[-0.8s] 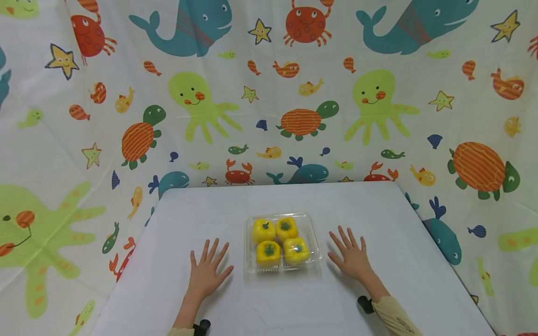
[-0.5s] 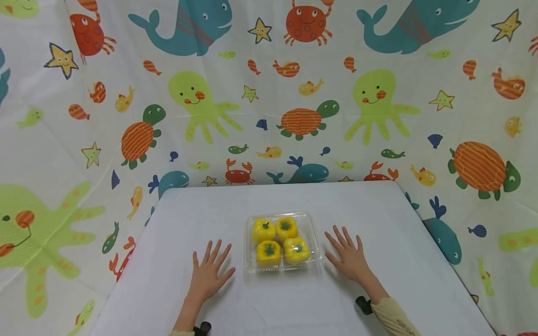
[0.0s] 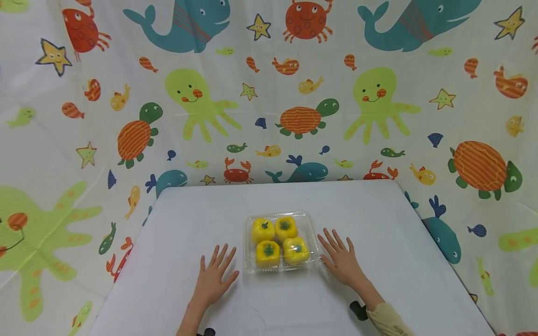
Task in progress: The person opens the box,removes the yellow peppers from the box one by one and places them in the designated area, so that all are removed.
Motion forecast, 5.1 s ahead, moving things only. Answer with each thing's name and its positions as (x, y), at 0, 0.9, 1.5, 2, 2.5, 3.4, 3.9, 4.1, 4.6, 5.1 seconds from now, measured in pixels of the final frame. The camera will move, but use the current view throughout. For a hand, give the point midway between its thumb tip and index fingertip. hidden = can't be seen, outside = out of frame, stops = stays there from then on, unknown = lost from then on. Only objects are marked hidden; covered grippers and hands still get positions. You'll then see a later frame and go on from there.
left hand: (232, 262) (240, 267) (238, 267) (239, 267) (241, 269) (240, 271) (239, 272) (240, 272) (240, 270) (242, 267)
right hand: (316, 247) (308, 251) (283, 258) (266, 263) (254, 268) (241, 273) (240, 273) stops

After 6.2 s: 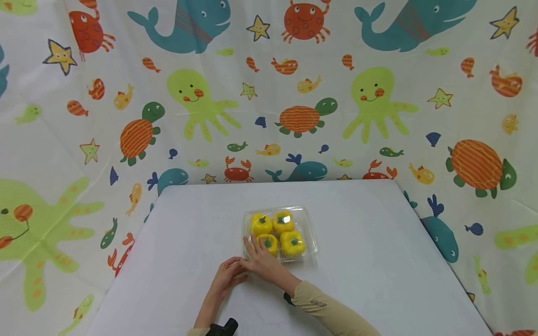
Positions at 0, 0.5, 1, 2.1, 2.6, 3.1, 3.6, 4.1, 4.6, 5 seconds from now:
right hand: (240, 262) (240, 261) (240, 260) (240, 264) (245, 257) (259, 259) (284, 257) (304, 249) stops

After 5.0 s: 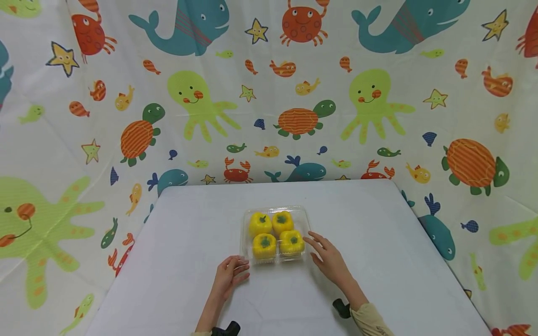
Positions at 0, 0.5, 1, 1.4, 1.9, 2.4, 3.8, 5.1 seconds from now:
clear plastic clamshell box: (277, 234) (277, 234) (277, 233) (276, 233) (276, 231) (276, 228) stops
right hand: (303, 248) (304, 243) (309, 230) (309, 218) (309, 209) (306, 193) (301, 189) (299, 207)

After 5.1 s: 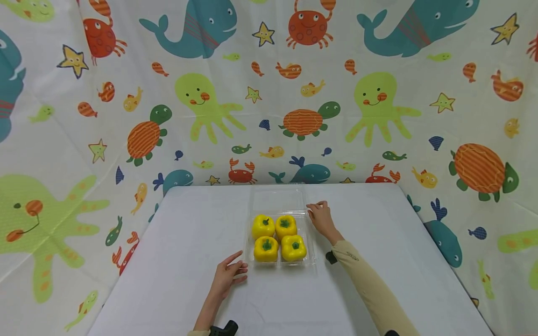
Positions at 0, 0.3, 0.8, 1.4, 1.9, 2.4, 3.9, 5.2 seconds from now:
right hand: (303, 210) (304, 211) (304, 213) (296, 220) (288, 223) (284, 231) (282, 252) (280, 255)

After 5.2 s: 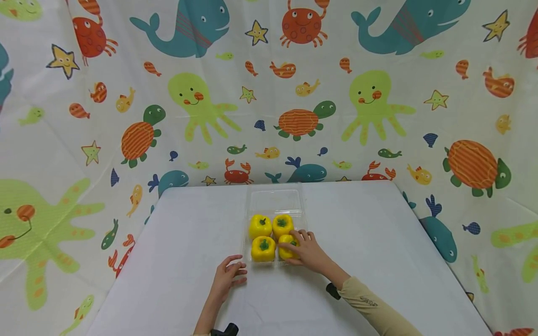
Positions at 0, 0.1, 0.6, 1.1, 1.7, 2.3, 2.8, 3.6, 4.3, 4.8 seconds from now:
yellow bell pepper: (290, 246) (290, 246) (290, 246) (289, 244) (290, 240) (293, 235) (298, 229) (306, 222) (317, 216) (322, 213)
right hand: (277, 255) (277, 255) (277, 255) (277, 252) (278, 247) (281, 241) (286, 237) (295, 226) (308, 216) (313, 214)

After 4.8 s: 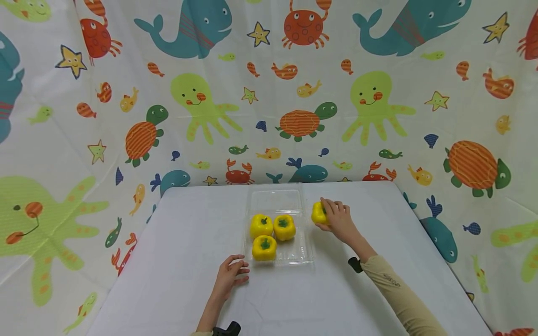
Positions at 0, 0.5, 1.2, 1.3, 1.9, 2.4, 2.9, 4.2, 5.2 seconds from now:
yellow bell pepper: (323, 213) (325, 210) (330, 209) (330, 209) (330, 206) stops
right hand: (314, 213) (318, 209) (322, 208) (322, 208) (323, 204) (322, 203) (320, 204) (322, 204) (307, 208)

